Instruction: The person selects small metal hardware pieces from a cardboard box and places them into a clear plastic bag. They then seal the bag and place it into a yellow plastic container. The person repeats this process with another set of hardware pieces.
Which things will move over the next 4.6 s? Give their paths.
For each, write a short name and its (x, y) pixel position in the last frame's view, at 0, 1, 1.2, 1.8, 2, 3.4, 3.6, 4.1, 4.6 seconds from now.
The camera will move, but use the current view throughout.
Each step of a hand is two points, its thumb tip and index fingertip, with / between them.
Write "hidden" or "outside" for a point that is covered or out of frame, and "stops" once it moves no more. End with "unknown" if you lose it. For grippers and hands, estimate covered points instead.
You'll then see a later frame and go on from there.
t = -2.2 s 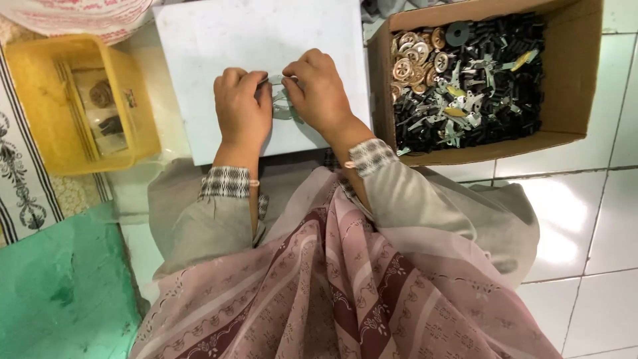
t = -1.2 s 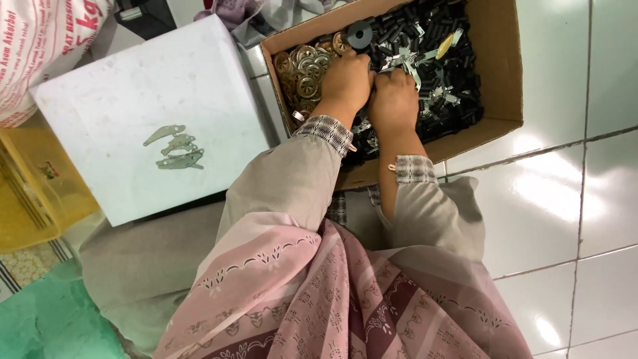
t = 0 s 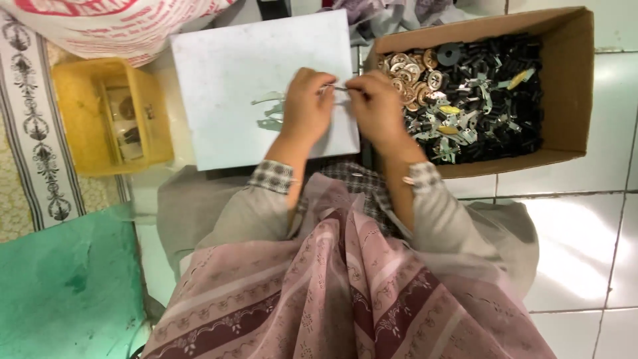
flat silver metal piece: (339, 88) (275, 89) (275, 89) (275, 89) (275, 89) hidden hidden hidden hidden
flat silver metal piece: hidden hidden hidden hidden (426, 116) (286, 85) (275, 85) stops
left hand: (332, 87)/(335, 79) (397, 112)/(402, 107) (438, 128)/(437, 131) (420, 130)/(417, 126) (419, 126)/(418, 119) (274, 92)/(274, 85) (365, 109)/(366, 106) (448, 115)/(448, 112) (429, 131)/(427, 128)
right hand: (353, 89)/(346, 84) (464, 108)/(462, 100) (474, 119)/(470, 111) (442, 122)/(436, 119) (438, 124)/(435, 117) (293, 90)/(291, 77) (383, 114)/(377, 103) (479, 123)/(476, 114) (451, 131)/(454, 117)

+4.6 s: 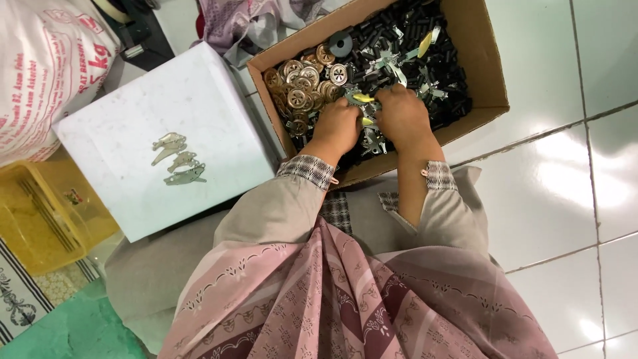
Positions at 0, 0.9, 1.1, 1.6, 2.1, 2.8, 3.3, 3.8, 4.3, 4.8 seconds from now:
flat silver metal piece: hidden (363, 105) (346, 121) (177, 170) (167, 167) stops
left hand: (357, 122)/(356, 119) (362, 105)/(365, 99) (340, 130)/(344, 119) (171, 178)/(172, 172) (160, 174)/(159, 171) (173, 267)/(177, 264) (152, 255)/(157, 254) (155, 242)/(163, 244) (150, 245)/(154, 244) (138, 210)/(126, 196)
right hand: (381, 115)/(380, 99) (366, 113)/(364, 107) (359, 126)/(351, 119) (197, 165)/(189, 162) (186, 155)/(182, 151) (201, 209)/(196, 208) (193, 212)/(186, 212) (198, 210)/(192, 208) (178, 224)/(171, 221) (80, 163)/(69, 159)

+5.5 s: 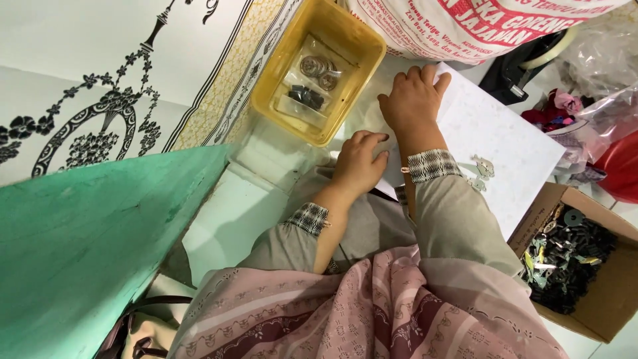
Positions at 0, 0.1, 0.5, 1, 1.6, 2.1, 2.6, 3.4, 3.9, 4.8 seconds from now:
clear plastic bag: hidden hidden (380, 108) (412, 135) (373, 137) (385, 234) (408, 282) (431, 291) (414, 281) (439, 296)
left hand: (384, 154)/(386, 136) (382, 152)/(382, 135) (381, 150)/(376, 128) (369, 125)/(356, 121) (361, 140)/(358, 145) (396, 254)/(393, 251) (406, 295)/(388, 300) (424, 327)/(416, 320) (418, 316)/(430, 313) (419, 303)/(422, 297)
right hand: (380, 95)/(402, 88) (391, 99)/(400, 95) (394, 102)/(398, 99) (451, 124)/(469, 124) (408, 144)/(416, 128) (390, 278)/(405, 263) (429, 351)/(429, 328) (440, 327)/(445, 328) (452, 314)/(454, 312) (442, 309)/(447, 309)

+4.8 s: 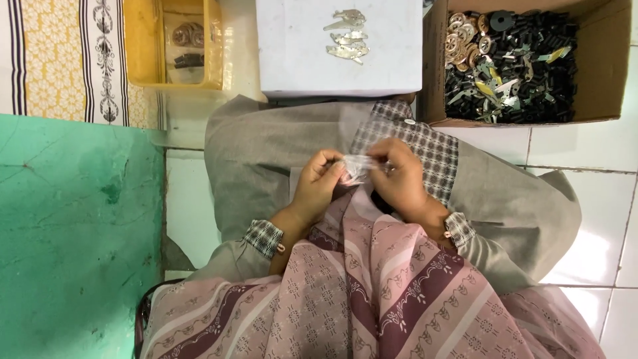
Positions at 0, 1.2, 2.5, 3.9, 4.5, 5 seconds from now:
clear plastic bag: (357, 150) (358, 120) (327, 123) (343, 92) (348, 103) (350, 98)
flat silver metal piece: (345, 53) (345, 53) (345, 53) (344, 57) (335, 73) hidden
left hand: (340, 164)/(343, 159) (344, 160)/(347, 151) (353, 156)/(371, 155) (321, 83)/(340, 77) (326, 84)/(342, 78) (330, 86)/(347, 77)
right hand: (372, 162)/(368, 156) (379, 160)/(377, 148) (362, 161)/(365, 148) (356, 66)/(356, 56) (356, 73)/(350, 74) (356, 53)/(352, 50)

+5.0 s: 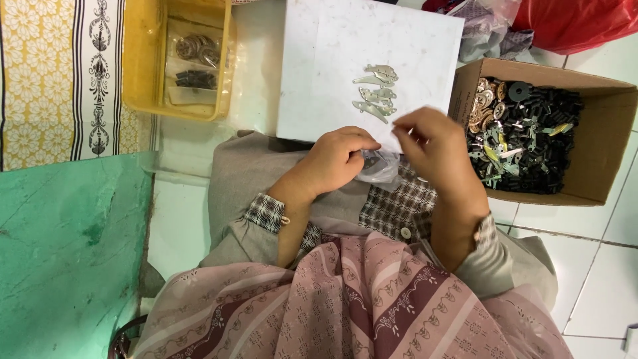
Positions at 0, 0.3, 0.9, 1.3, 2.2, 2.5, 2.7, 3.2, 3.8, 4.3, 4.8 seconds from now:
clear plastic bag: (379, 168) (392, 190) (383, 179) (374, 185) (388, 206) (372, 196) (373, 199) (375, 192) (378, 196) (371, 199) (360, 180)
flat silver metal piece: (377, 94) (377, 94) (377, 94) (377, 94) (377, 94) (377, 94) (377, 94) (377, 94) (377, 94) (373, 92) (365, 186)
flat silver metal piece: hidden hidden hidden hidden (379, 111) (378, 110) (373, 111) (396, 147) hidden hidden hidden
left hand: (360, 151)/(378, 145) (364, 179)/(395, 173) (358, 175)/(390, 167) (347, 171)/(374, 161) (363, 192)/(389, 186) (346, 184)/(372, 176) (350, 186)/(375, 178) (351, 180)/(375, 170) (353, 185)/(376, 176) (343, 190)/(367, 182) (342, 170)/(360, 161)
right hand: (395, 128)/(392, 125) (390, 120)/(389, 113) (379, 117)/(384, 107) (378, 111)/(379, 109) (393, 117)/(391, 111) (382, 115)/(385, 108) (380, 119)/(381, 115) (412, 150)/(403, 153) (407, 118)/(404, 110) (381, 95)/(380, 89) (386, 186)/(377, 182)

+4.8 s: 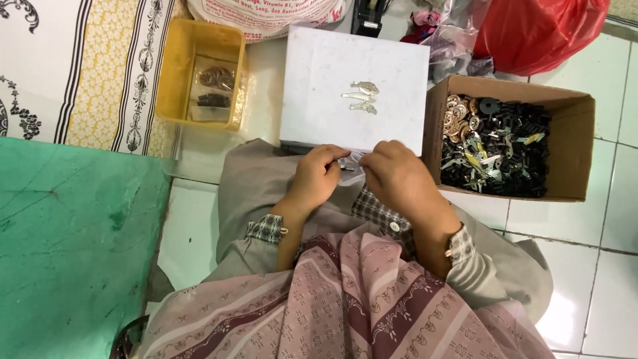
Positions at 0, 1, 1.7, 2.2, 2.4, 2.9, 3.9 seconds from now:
clear plastic bag: (350, 170) (348, 187) (353, 180) (361, 193) (359, 190) (348, 179) (344, 180)
flat silver metal piece: (363, 107) (361, 108) (363, 111) (364, 107) (361, 105) (362, 138) hidden
left hand: (334, 161)/(349, 152) (331, 179)/(345, 170) (332, 172)/(347, 163) (340, 185)/(358, 176) (340, 182)/(356, 171) (332, 174)/(344, 164) (323, 175)/(338, 165)
right hand: (369, 166)/(362, 164) (371, 114)/(376, 110) (365, 171)/(365, 161) (371, 111)/(379, 106) (366, 111)/(373, 109) (375, 145)/(375, 140) (377, 94)/(377, 87)

